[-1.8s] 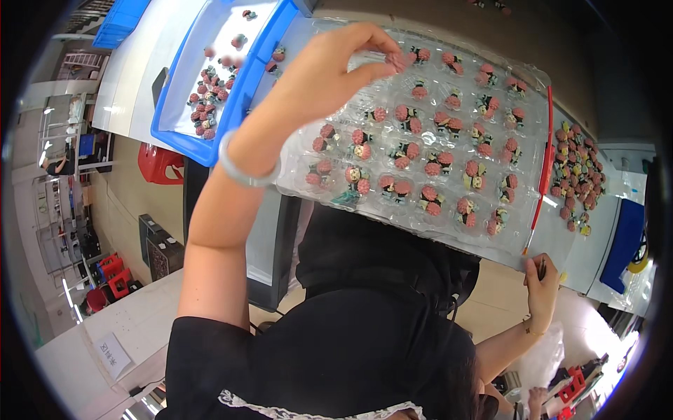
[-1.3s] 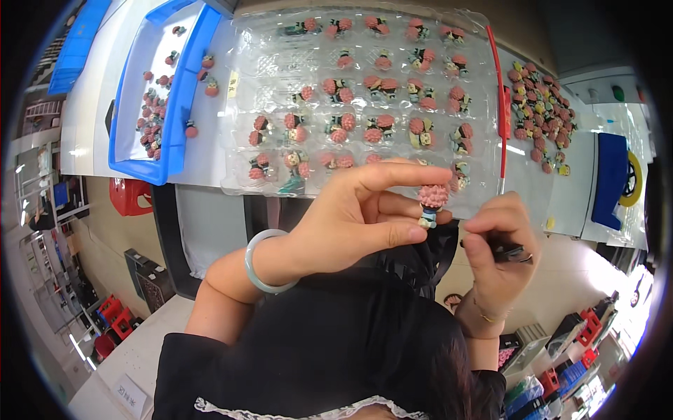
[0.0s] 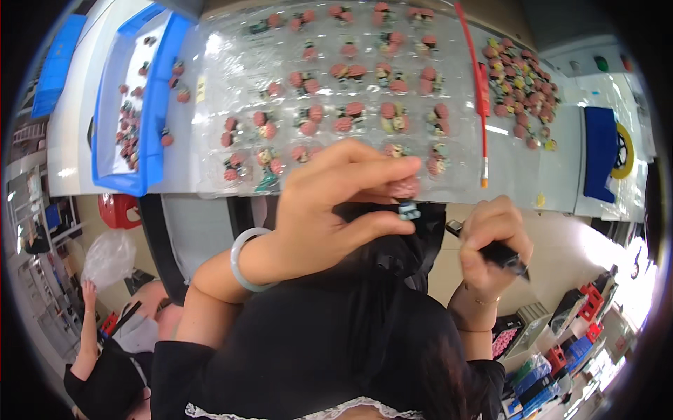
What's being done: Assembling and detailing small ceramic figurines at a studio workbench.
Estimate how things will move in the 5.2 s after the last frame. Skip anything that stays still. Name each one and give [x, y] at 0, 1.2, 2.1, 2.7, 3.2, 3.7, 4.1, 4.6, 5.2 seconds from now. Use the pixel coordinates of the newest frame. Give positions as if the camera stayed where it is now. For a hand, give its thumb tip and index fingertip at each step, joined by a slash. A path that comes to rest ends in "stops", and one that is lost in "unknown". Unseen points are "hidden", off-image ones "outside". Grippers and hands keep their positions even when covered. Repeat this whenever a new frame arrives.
pink-haired figurine: [406, 198] [368, 179] [389, 248] hidden hidden [404, 217] [405, 217] [374, 232] [382, 258]
black craft knife: [496, 253] hidden [495, 319] [479, 266] hidden hidden hidden [478, 304] [455, 350]
left hand: [401, 230]/[408, 164] [384, 215]/[384, 155] [377, 268]/[387, 225] [400, 260]/[412, 226] [435, 268]/[464, 207] [434, 264]/[462, 213] [428, 260]/[456, 208] [375, 266]/[380, 201] [377, 283]/[388, 239]
right hand: [459, 249]/[477, 239] [588, 210]/[574, 195] [452, 337]/[473, 285] [473, 286]/[481, 242] [516, 272]/[497, 248] [521, 256]/[503, 232] [525, 205]/[506, 178] [432, 324]/[448, 253] [383, 313]/[421, 301]

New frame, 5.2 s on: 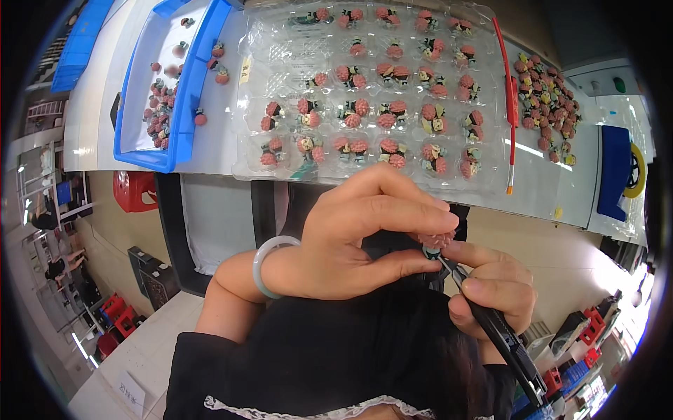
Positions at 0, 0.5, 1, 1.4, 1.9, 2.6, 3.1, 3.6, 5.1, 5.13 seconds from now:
black craft knife: [498, 334] [492, 329] [487, 330] [488, 328] [492, 323] [487, 321] [488, 326] [492, 319] [489, 319] [495, 325]
right hand: [430, 299]/[472, 284] [426, 292]/[464, 275] [426, 298]/[464, 281] [428, 296]/[466, 280] [435, 317]/[465, 281] [424, 303]/[458, 279] [421, 298]/[459, 279] [422, 305]/[458, 281] [430, 301]/[470, 279] [430, 304]/[469, 283]

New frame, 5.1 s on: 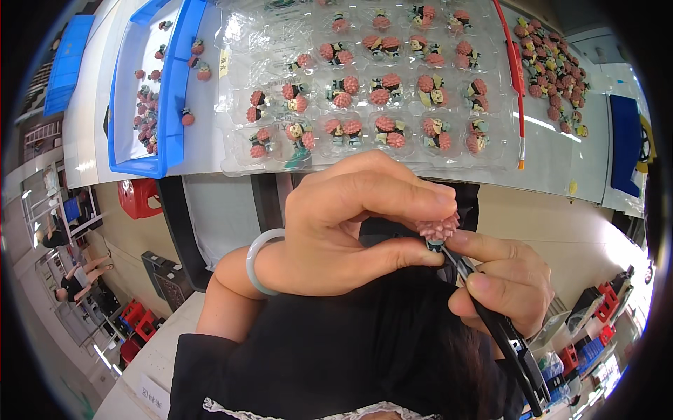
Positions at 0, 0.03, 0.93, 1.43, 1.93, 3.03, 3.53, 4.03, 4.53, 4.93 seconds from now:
pink-haired figurine: [437, 231] [443, 234] [361, 166] [357, 168] [362, 167] [450, 238] [444, 245] [442, 239] stops
black craft knife: [498, 328] [505, 334] [443, 296] [440, 297] [455, 285] [518, 344] [500, 348] [489, 346] [503, 336] [489, 341]
left hand: [427, 269]/[440, 209] [424, 269]/[437, 211] [367, 186]/[356, 145] [365, 189]/[347, 143] [370, 193]/[359, 147] [433, 266]/[454, 205] [424, 266]/[454, 226] [421, 253]/[451, 216] [426, 257]/[456, 218] [420, 254]/[449, 215]
right hand: [433, 305]/[476, 284] [432, 308]/[475, 290] [422, 281]/[438, 261] [418, 280]/[436, 266] [423, 268]/[444, 260] [455, 314]/[490, 296] [435, 319]/[476, 302] [427, 291]/[469, 288] [429, 298]/[475, 288] [424, 299]/[465, 286]

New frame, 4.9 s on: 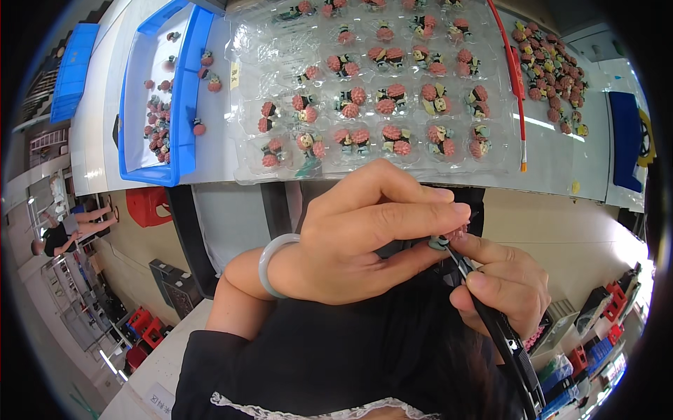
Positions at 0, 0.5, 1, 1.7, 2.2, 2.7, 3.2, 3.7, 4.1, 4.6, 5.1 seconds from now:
pink-haired figurine: [448, 235] [448, 240] [448, 242] [436, 207] [441, 208] [451, 197] [150, 115] hidden hidden hidden hidden
pink-haired figurine: [306, 115] [306, 115] [306, 115] [306, 115] [306, 115] [306, 115] [306, 115] [303, 105] [300, 97] [295, 85] [411, 171]
black craft knife: [500, 330] [500, 330] [501, 332] [579, 304] [512, 108] [579, 300] [551, 114] [608, 197] [596, 244] [576, 245] [550, 259]
red paintbrush: [517, 80] [517, 80] [517, 80] [517, 80] [510, 56] [608, 235] [566, 97] [528, 91] stops
left hand: [432, 251]/[459, 210] [431, 252]/[458, 215] [435, 253]/[462, 219] [426, 238]/[441, 185] [430, 239]/[439, 182] [439, 219]/[452, 184] [165, 117]/[155, 102] [303, 117]/[306, 111] [304, 117]/[305, 110] [297, 103]/[297, 89] [394, 200]/[419, 132]
right hand: [437, 292]/[476, 276] [439, 290]/[478, 279] [437, 298]/[475, 284] [567, 239]/[560, 215] [528, 122]/[528, 114] [575, 224]/[559, 211] [550, 126]/[551, 130] [587, 147]/[573, 127] [612, 230]/[578, 202] [568, 219]/[556, 200] [520, 233]/[518, 203]

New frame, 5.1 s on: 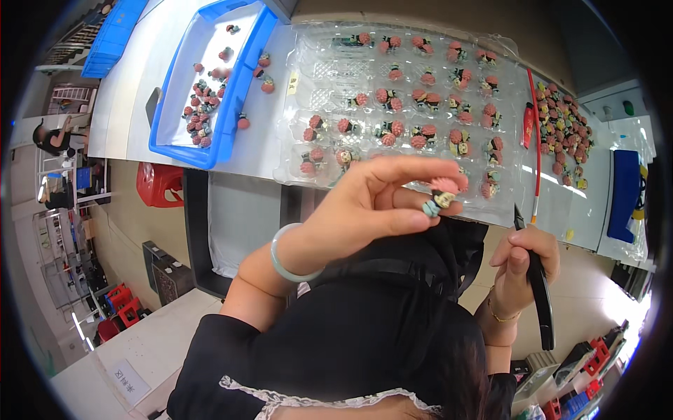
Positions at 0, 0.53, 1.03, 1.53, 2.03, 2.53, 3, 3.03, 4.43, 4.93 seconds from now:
pink-haired figurine: [440, 196] [452, 226] [459, 233] [464, 227] [469, 229] [474, 231] [470, 227] [465, 226] [469, 239] [471, 248]
black craft knife: [537, 279] [520, 291] [497, 295] [504, 284] [505, 283] [509, 284] [545, 280] [548, 281] [532, 252] [494, 272]
left hand: [422, 217]/[449, 168] [447, 243]/[467, 202] [442, 240]/[474, 207] [447, 232]/[475, 204] [445, 229]/[478, 210] [450, 232]/[482, 213] [448, 229]/[475, 206] [448, 229]/[472, 204] [453, 252]/[481, 230] [452, 263]/[481, 237]
right hand: [515, 254]/[515, 235] [483, 257]/[504, 244] [462, 253]/[493, 263] [462, 249]/[498, 246] [473, 237]/[501, 231] [469, 244]/[504, 234] [521, 238]/[543, 235] [533, 237]/[552, 237] [562, 255]/[566, 215] [475, 275]/[493, 260]

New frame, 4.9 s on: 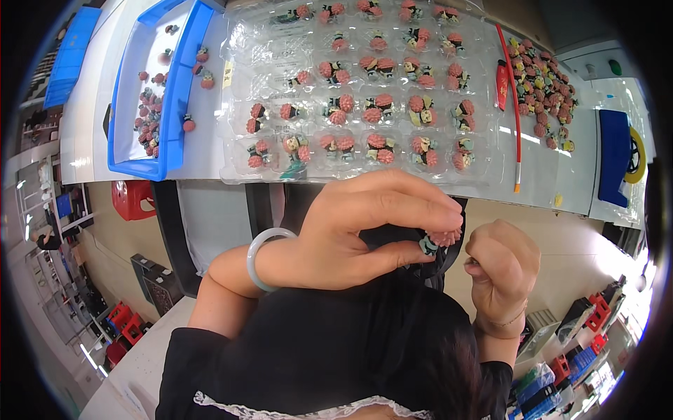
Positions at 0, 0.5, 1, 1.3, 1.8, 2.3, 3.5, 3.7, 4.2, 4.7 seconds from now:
pink-haired figurine: [439, 239] [441, 253] [441, 255] [441, 256] [437, 253] [438, 255] [437, 262] [436, 262] [435, 260] [427, 244]
black craft knife: [472, 261] [458, 262] [456, 265] [455, 266] [456, 262] [456, 264] [456, 271] [456, 271] [452, 271] hidden
left hand: [420, 255]/[451, 225] [423, 272]/[442, 235] [421, 275]/[445, 237] [419, 274]/[443, 240] [419, 272]/[442, 238] [418, 277]/[440, 237] [420, 287]/[433, 252] [419, 288]/[432, 253] [414, 284]/[432, 250] [412, 272]/[428, 225]
right hand: [450, 265]/[470, 247] [427, 271]/[467, 262] unknown

